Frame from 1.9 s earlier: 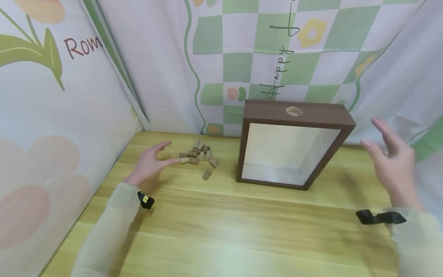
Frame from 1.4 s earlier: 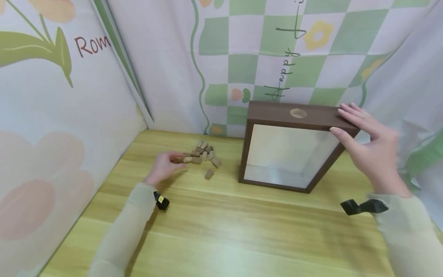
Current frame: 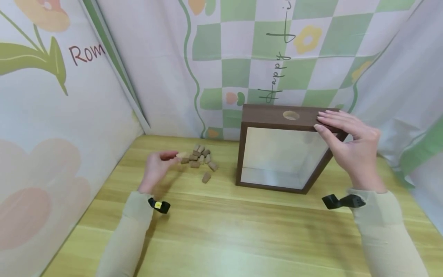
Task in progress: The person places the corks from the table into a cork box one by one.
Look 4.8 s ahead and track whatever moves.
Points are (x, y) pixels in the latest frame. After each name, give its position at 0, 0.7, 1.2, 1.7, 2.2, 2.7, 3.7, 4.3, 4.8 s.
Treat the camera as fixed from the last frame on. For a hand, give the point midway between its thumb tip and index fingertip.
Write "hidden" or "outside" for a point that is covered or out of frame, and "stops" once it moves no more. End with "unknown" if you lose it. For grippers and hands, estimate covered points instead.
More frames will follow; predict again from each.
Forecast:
pale cork: (181, 155) (199, 129) (229, 112) (254, 101) (281, 100) (289, 108) (266, 178) stops
left hand: (189, 155) (205, 130) (234, 113) (260, 99) (285, 97) (299, 102) (283, 91) (234, 112) (218, 160)

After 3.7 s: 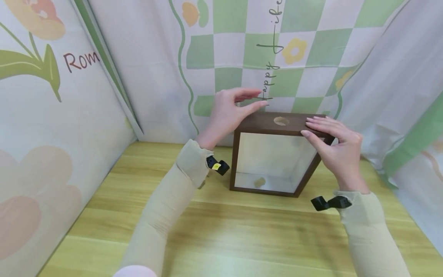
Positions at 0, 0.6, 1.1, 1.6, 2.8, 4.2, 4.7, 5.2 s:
brown cork: (200, 183) (200, 183) (200, 183) (200, 183) (202, 182) (206, 140) (223, 121) (250, 111)
left hand: (273, 98) (227, 118) (212, 165) (210, 181) (210, 183) (212, 140) (229, 122) (255, 109)

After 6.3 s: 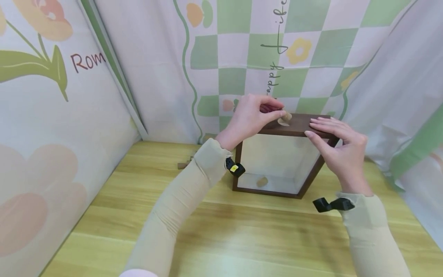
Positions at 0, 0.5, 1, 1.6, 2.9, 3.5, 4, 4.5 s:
brown cork: (286, 116) (266, 176) stops
left hand: (293, 110) (291, 105) (261, 93) (207, 108) (187, 160) (190, 165) stops

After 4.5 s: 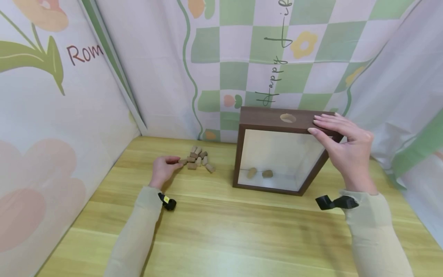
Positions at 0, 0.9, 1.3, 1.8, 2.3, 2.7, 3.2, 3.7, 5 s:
brown cork: (183, 162) (181, 152) (186, 144) (205, 121) (253, 104) (284, 108) (264, 182) stops
left hand: (191, 161) (190, 152) (193, 142) (211, 117) (259, 102) (291, 105) (299, 111) (253, 95) (195, 153)

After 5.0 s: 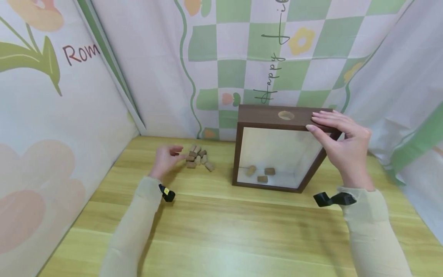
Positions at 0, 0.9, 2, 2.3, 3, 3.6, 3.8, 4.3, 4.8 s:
brown cork: (190, 158) (190, 158) (191, 159) (190, 159) (192, 148) (204, 136) (207, 132) (219, 123) (243, 123)
left hand: (194, 152) (198, 157) (198, 158) (197, 158) (197, 144) (210, 136) (213, 132) (224, 125) (247, 123)

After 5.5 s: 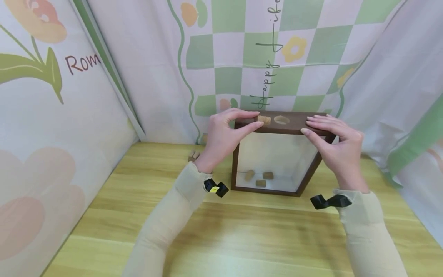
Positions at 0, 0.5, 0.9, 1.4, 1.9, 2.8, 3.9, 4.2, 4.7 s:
brown cork: (264, 120) (279, 110) (281, 117) (279, 185) stops
left hand: (269, 119) (285, 107) (288, 111) (285, 101) (251, 102) (205, 144) (200, 171) stops

